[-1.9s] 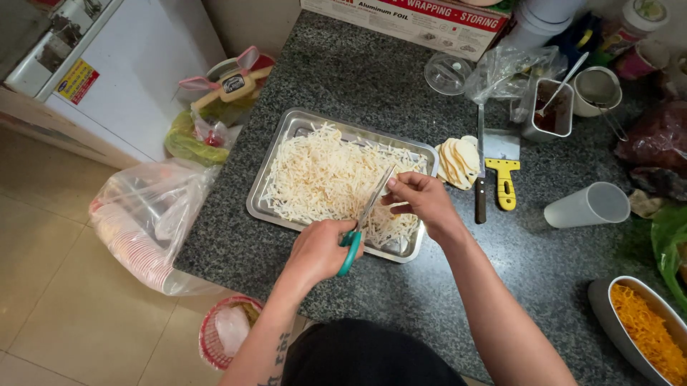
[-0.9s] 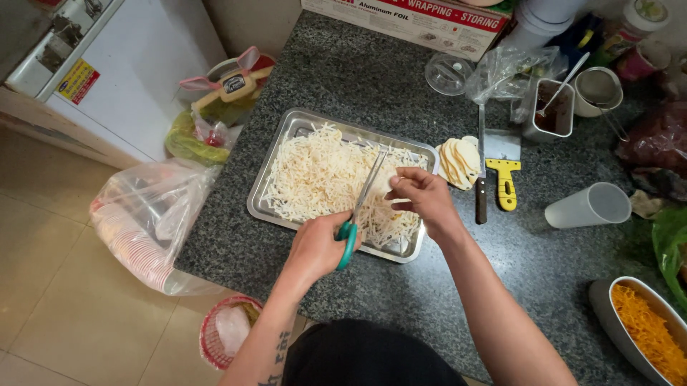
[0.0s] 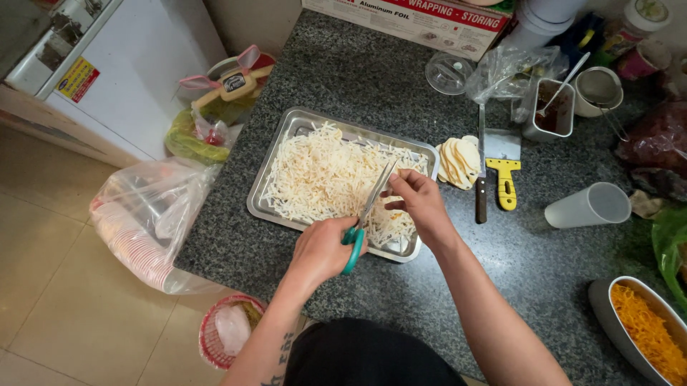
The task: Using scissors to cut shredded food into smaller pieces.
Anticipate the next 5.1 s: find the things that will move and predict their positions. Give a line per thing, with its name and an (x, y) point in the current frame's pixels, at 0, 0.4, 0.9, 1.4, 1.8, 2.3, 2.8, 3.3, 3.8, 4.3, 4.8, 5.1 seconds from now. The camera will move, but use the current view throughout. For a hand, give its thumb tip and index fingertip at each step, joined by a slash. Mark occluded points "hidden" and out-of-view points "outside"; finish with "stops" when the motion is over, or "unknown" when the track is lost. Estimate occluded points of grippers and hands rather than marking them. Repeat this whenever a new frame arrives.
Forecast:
left hand: (369, 244)/(362, 231) (368, 245)/(361, 234) (365, 245)/(363, 240) (360, 241)/(355, 236) (366, 243)/(357, 234) (363, 245)/(360, 243) (363, 242)/(357, 235) (365, 244)/(356, 240) (365, 243)/(358, 246) (358, 241)/(352, 239) (366, 245)/(358, 231) (364, 245)/(361, 237)

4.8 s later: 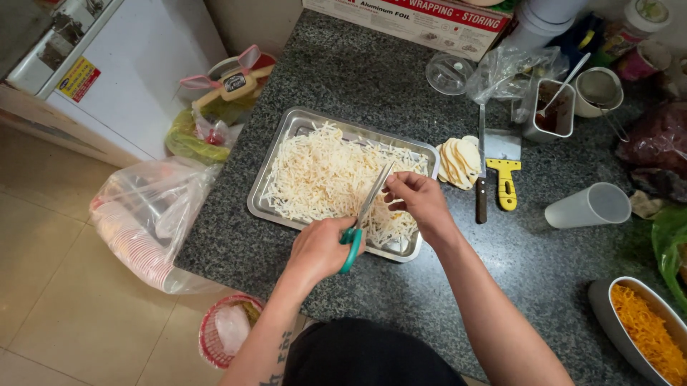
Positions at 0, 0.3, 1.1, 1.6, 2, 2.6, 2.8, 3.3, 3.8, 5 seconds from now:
left hand: (366, 244)/(358, 231) (364, 245)/(361, 237) (361, 238)/(355, 237) (365, 245)/(358, 242) (363, 246)/(360, 243) (363, 240)/(354, 239) (366, 242)/(358, 235) (365, 246)/(360, 244) (365, 241)/(356, 240) (366, 246)/(359, 247)

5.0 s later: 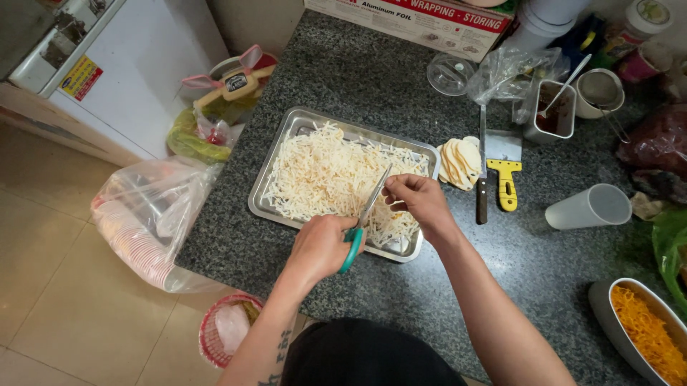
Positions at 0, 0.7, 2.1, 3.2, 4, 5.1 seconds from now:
teal-handled scissors: (360, 223) (359, 221) (360, 222) (360, 223) (334, 219) (298, 238)
left hand: (366, 246)/(359, 247) (366, 242)/(356, 239) (367, 243)/(359, 240) (365, 242)/(358, 242) (346, 239)/(338, 220) (314, 258)/(309, 234)
right hand: (386, 182)/(386, 187) (386, 181)/(386, 185) (387, 182)/(387, 184) (385, 184)/(384, 185) (382, 191)/(381, 180) (422, 159)/(432, 136)

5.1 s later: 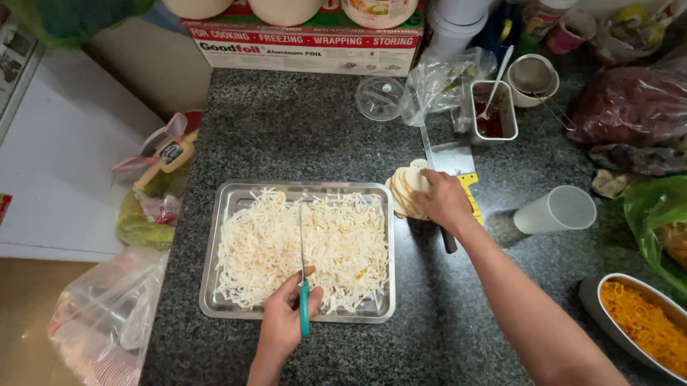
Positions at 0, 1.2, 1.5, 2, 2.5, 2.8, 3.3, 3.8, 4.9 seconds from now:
teal-handled scissors: (304, 277) (349, 271) (356, 263) (352, 261) stops
round white food slices: (418, 177) (391, 236) (394, 227) (390, 225) (386, 227) stops
left hand: (320, 296)/(314, 272) (353, 294)/(347, 278) (361, 286)/(354, 269) (354, 281)/(346, 282) (351, 286)/(349, 272) (352, 284)/(347, 268) (356, 284)/(345, 285) stops
right hand: (417, 196)/(425, 173) (387, 233)/(387, 226) (385, 221)/(385, 219) (380, 221)/(378, 218) (377, 223)/(375, 220) (375, 220)/(380, 219) (372, 223)/(376, 222) stops

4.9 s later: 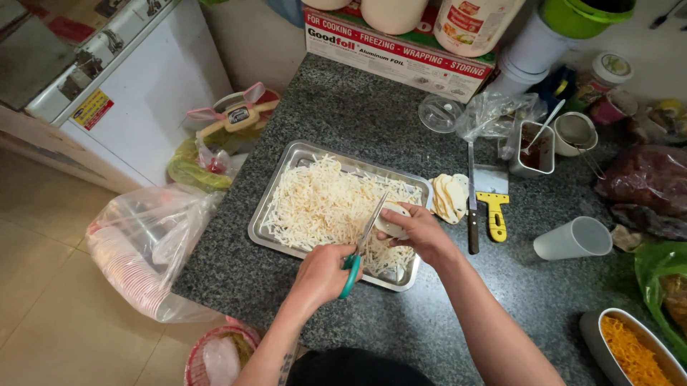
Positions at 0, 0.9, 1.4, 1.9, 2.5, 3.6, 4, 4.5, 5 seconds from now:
left hand: (364, 271)/(356, 273) (361, 272)/(354, 269) (361, 273)/(354, 273) (363, 270)/(354, 265) (363, 271)/(354, 273) (363, 268)/(354, 267) (365, 270)/(356, 272) (362, 269)/(353, 252) (360, 269)/(353, 268)

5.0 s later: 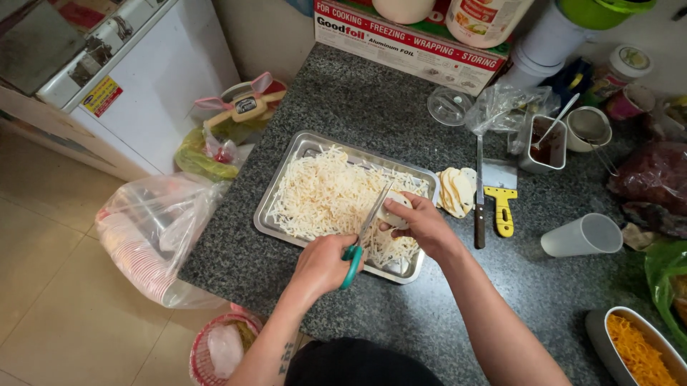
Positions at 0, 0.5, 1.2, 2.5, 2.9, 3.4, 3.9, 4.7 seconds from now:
left hand: (365, 260)/(357, 259) (369, 261)/(360, 262) (366, 261)/(359, 254) (364, 260)/(355, 258) (366, 259)/(360, 249) (364, 253)/(358, 246) (366, 258)/(359, 242) (366, 261)/(358, 261)

